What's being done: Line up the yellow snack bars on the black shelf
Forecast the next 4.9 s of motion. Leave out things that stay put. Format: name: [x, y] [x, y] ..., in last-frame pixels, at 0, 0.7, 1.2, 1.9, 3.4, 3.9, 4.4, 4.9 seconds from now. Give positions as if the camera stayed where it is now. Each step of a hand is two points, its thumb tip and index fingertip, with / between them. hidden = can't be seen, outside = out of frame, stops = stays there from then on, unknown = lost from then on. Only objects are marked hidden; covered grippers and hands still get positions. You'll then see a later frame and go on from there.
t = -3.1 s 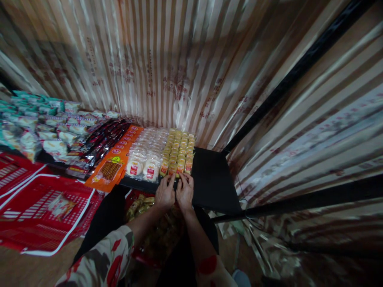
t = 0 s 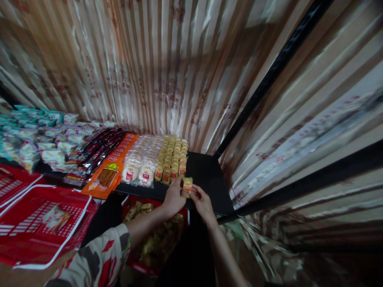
yellow snack bar: [187, 187] [183, 174] stops
yellow snack bar: hidden hidden hidden hidden hidden [161, 218] [172, 224] [184, 193]
left hand: [183, 191]/[184, 176] [180, 193]/[184, 180] [178, 194]/[182, 180] [167, 205]/[175, 202] unknown
right hand: [189, 191]/[188, 186] [185, 178]/[185, 173] [184, 177]/[185, 173] [185, 182]/[188, 177] [161, 219]/[159, 214] [164, 220]/[158, 218] [173, 219]/[167, 215] [186, 198]/[187, 193]

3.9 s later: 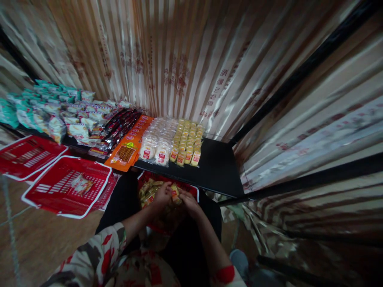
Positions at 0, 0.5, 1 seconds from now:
yellow snack bar: [175, 194] [186, 199] [200, 174]
left hand: [169, 192]/[172, 182] [178, 197]/[182, 189] [197, 178]/[194, 177]
right hand: [178, 195]/[172, 193] [189, 194]/[183, 191] [203, 178]/[203, 174]

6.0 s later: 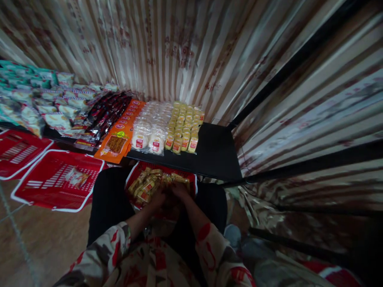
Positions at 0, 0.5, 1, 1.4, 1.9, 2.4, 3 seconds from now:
yellow snack bar: hidden hidden [167, 184] [169, 186] [167, 181] [191, 165] [199, 166]

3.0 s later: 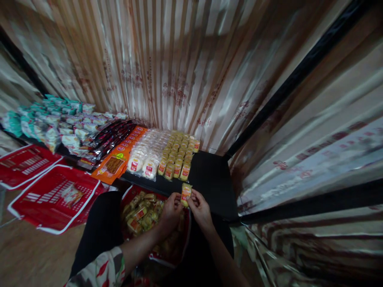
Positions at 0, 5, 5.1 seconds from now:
yellow snack bar: [186, 195] [196, 149] [196, 149]
right hand: [188, 197]/[188, 190] [172, 216]/[171, 217] [172, 216]/[171, 217]

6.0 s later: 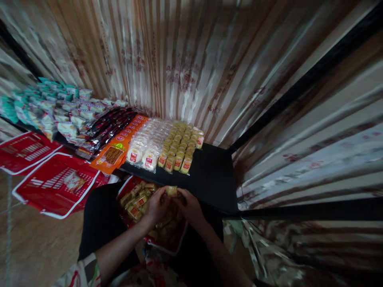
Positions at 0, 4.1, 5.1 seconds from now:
yellow snack bar: [172, 191] [199, 147] [199, 147]
yellow snack bar: hidden [163, 210] [179, 200]
left hand: [168, 196]/[170, 189] [157, 219]/[162, 206] [177, 193]/[177, 191]
right hand: [175, 198]/[174, 191] [169, 210]/[168, 207] unknown

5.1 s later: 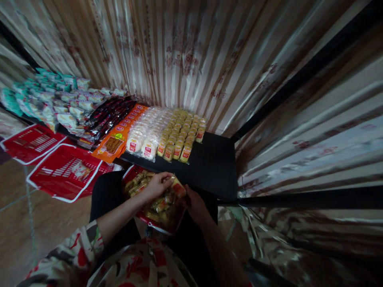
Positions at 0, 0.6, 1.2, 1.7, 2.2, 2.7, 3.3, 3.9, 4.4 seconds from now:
yellow snack bar: [178, 187] [209, 167] [206, 143] [201, 138] stops
left hand: [175, 181]/[176, 179] [204, 168]/[198, 165] [208, 162]/[201, 153] [206, 148]/[200, 143] unknown

